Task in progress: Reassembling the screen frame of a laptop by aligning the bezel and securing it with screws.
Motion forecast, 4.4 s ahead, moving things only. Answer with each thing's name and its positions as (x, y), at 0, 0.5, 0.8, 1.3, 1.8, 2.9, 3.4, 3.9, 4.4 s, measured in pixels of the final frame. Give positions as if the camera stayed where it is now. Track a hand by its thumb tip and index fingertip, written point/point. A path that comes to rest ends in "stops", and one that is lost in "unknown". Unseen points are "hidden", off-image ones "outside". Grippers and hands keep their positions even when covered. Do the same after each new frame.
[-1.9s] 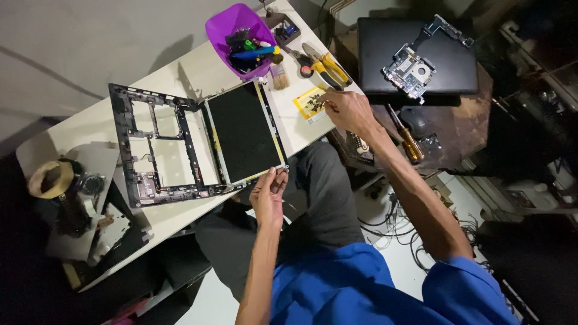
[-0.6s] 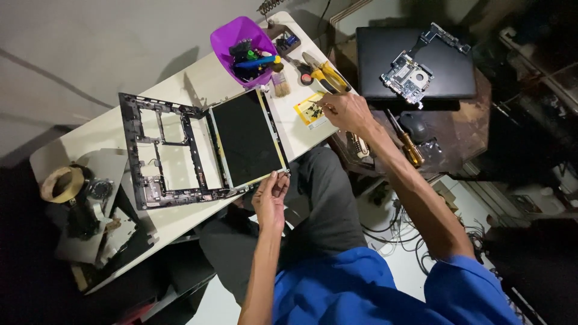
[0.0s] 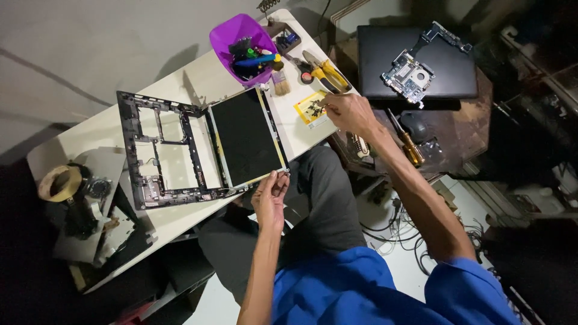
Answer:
small orange-handled screwdriver: (323, 106) (320, 108) (322, 104) (322, 103) (320, 108) (327, 108) (333, 119) (333, 116) (327, 111)
right hand: (326, 110)/(327, 108) (324, 113)/(321, 110) (324, 110)/(324, 107) (324, 108)/(329, 107) (323, 111)/(319, 108) (330, 113)/(325, 104) (329, 123)/(327, 113) (329, 124)/(327, 111) (323, 117)/(325, 109)

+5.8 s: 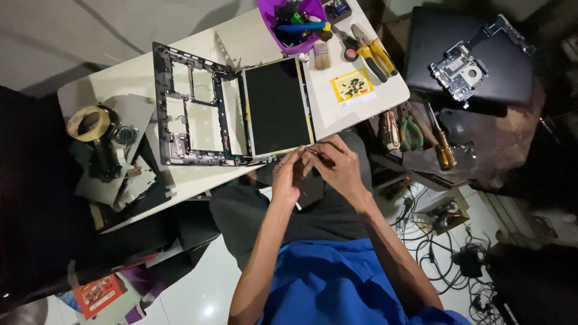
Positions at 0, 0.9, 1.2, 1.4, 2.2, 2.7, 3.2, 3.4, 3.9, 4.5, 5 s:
small orange-handled screwdriver: (322, 156) (322, 156) (321, 161) (322, 164) (340, 151) (330, 144) stops
right hand: (308, 151)/(312, 151) (311, 156)/(319, 159) (310, 158)/(316, 159) (310, 159)/(313, 159) (339, 154)/(337, 150) (335, 144)/(333, 142) (331, 143)/(331, 143) (330, 145)/(332, 143) (325, 150)/(334, 146) (325, 152)/(334, 149) (331, 152)/(339, 148)

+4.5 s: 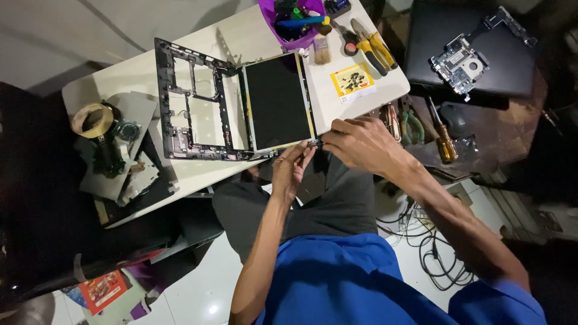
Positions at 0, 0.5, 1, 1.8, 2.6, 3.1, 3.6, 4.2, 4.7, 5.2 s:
small orange-handled screwdriver: (324, 141) (326, 141) (336, 144) (327, 128) (326, 128) (328, 137) (326, 132) (329, 136) (332, 146) (337, 147)
right hand: (325, 147)/(333, 144) (330, 146)/(338, 143) (337, 145)/(332, 143) (315, 134)/(323, 143) (315, 133)/(324, 145) (317, 141)/(322, 151) (313, 138)/(320, 145) (319, 140)/(326, 148) (320, 151)/(327, 159) (313, 153)/(316, 150)

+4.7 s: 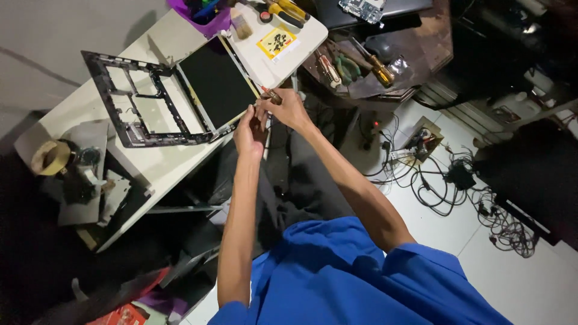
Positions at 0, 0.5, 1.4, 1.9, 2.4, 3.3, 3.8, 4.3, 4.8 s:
left hand: (249, 105)/(252, 109) (253, 103)/(254, 109) (247, 101)/(253, 104) (250, 102)/(254, 106) (251, 102)/(253, 106) (243, 104)/(246, 106) (240, 98)/(246, 100) stops
right hand: (260, 102)/(270, 108) (255, 106)/(257, 103) (259, 102)/(264, 102) (261, 94)/(267, 97) (264, 94)/(268, 98) (252, 91)/(262, 99) (256, 93)/(259, 95) (257, 96)/(261, 98) (259, 97)/(261, 97)

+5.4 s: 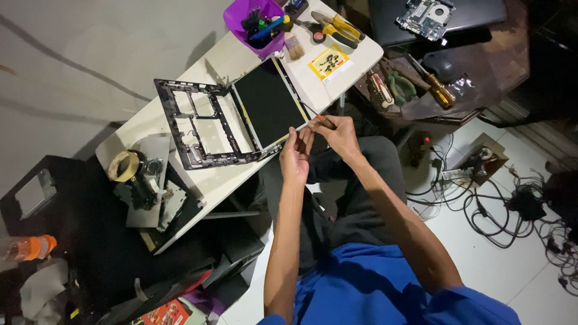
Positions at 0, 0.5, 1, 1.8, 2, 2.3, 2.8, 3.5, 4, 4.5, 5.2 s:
small orange-handled screwdriver: (322, 120) (320, 122) (319, 124) (321, 122) (321, 123) (324, 136) (322, 149) (321, 151) (321, 150) (324, 132) (318, 128)
right hand: (313, 125)/(317, 131) (312, 128)/(316, 126) (310, 128)/(315, 125) (311, 128)/(314, 129) (312, 128)/(316, 126) (322, 141)/(321, 136) (323, 152)/(319, 147) (322, 153)/(317, 149) (323, 153)/(317, 149) (314, 133)/(318, 123) (314, 131)/(314, 124)

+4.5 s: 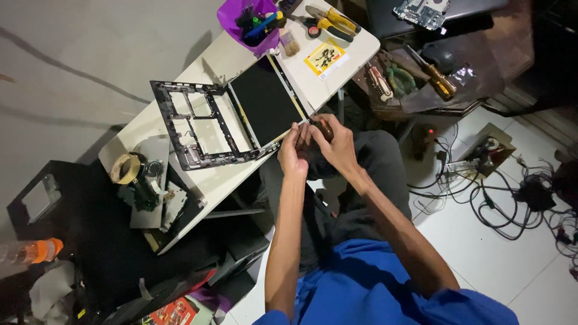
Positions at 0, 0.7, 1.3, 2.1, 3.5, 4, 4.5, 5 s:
small orange-handled screwdriver: (321, 128) (316, 124) (315, 122) (316, 124) (315, 138) stops
right hand: (311, 130)/(315, 120) (311, 128)/(311, 120) (312, 128)/(312, 121) (310, 128)/(312, 120) (321, 145)/(314, 138) (320, 144)/(313, 136) (320, 144)/(313, 137) (314, 142)/(317, 139)

